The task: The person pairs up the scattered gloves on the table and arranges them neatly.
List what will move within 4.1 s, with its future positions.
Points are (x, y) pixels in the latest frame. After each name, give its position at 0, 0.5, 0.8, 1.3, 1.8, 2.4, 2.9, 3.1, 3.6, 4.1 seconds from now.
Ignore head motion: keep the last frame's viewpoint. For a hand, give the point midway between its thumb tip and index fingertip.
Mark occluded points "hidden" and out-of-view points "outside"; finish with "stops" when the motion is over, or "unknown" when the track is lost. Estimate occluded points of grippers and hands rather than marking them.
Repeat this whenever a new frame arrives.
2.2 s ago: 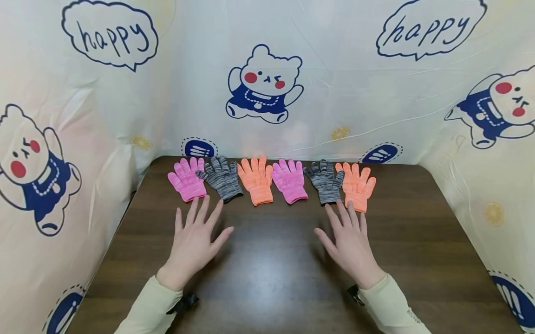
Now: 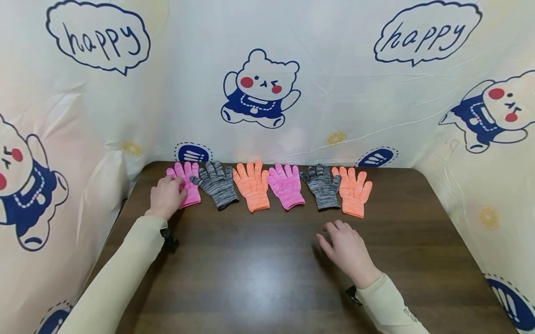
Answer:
pink knit glove: (186, 186) (182, 188) (179, 191) (177, 201) (185, 217) (199, 234) (208, 242) (213, 247) (233, 252) (251, 254)
left hand: (177, 189) (171, 192) (166, 194) (163, 201) (170, 219) (185, 238) (193, 244) (198, 248) (220, 254) (240, 257)

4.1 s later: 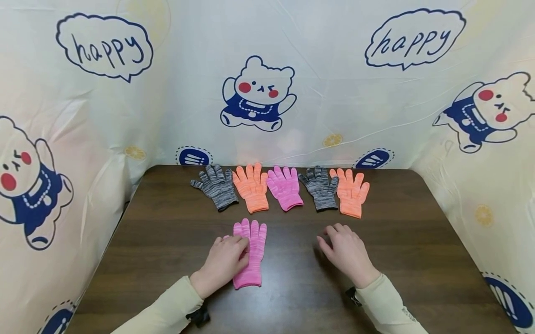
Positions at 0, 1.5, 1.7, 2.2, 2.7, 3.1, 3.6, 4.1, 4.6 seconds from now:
pink knit glove: (285, 188) (285, 188) (285, 188) (285, 188) (284, 190) (284, 190) (284, 192) (288, 197) (294, 212)
left hand: (239, 256) (249, 271) stops
right hand: (315, 240) (296, 211) (291, 205) (283, 191) (277, 187) (277, 190) (279, 188) (284, 190) (290, 203)

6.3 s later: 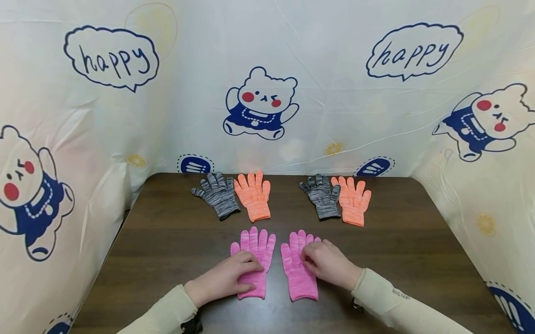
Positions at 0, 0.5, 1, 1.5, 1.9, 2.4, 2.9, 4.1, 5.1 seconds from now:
pink knit glove: (300, 265) (300, 266) (300, 266) (302, 265) (302, 265) (302, 265) (302, 266) (298, 258) (265, 258)
left hand: (252, 282) (252, 282) (258, 280) (284, 292) (291, 300) (291, 303) (290, 302) (281, 295) (247, 297)
right hand: (295, 266) (294, 268) (298, 254) (301, 238) (298, 236) (296, 236) (296, 238) (291, 226) (258, 225)

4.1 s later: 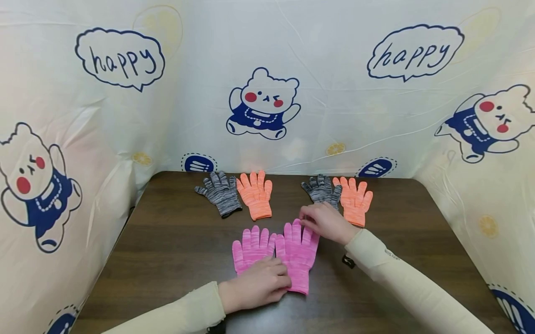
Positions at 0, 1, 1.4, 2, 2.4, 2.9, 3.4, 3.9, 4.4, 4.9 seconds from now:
pink knit glove: (298, 256) (266, 255) (259, 257) stops
left hand: (281, 292) (247, 293) (239, 295) (237, 295) (240, 293) (250, 289) stops
right hand: (292, 224) (260, 223) (253, 224) (249, 228) (256, 225) (264, 235) (269, 235) (268, 234) (259, 231) (259, 230)

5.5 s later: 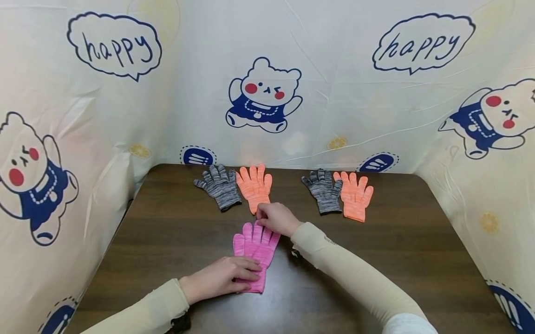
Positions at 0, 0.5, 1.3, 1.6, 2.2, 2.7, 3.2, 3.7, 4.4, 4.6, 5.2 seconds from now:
right hand: (250, 221) (251, 222) (237, 225) (239, 223) (239, 225) (239, 222) (231, 236) (226, 232) (222, 233) (224, 227) (245, 223)

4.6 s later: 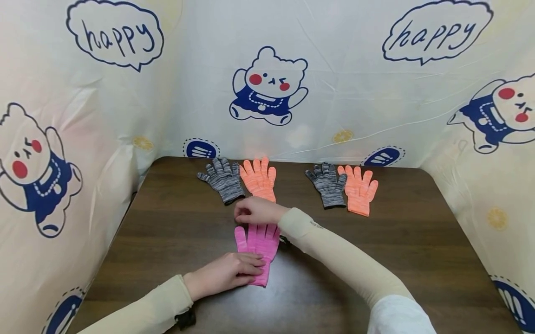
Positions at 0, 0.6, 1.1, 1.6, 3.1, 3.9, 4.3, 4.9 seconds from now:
pink knit glove: (257, 250) (258, 250) (260, 249) (260, 249) (216, 247) (195, 245) stops
left hand: (253, 277) (253, 276) (256, 273) (258, 268) (213, 262) (191, 261) stops
right hand: (228, 221) (249, 218) (269, 220) (289, 224) (306, 228) (303, 231) (303, 231) (286, 224)

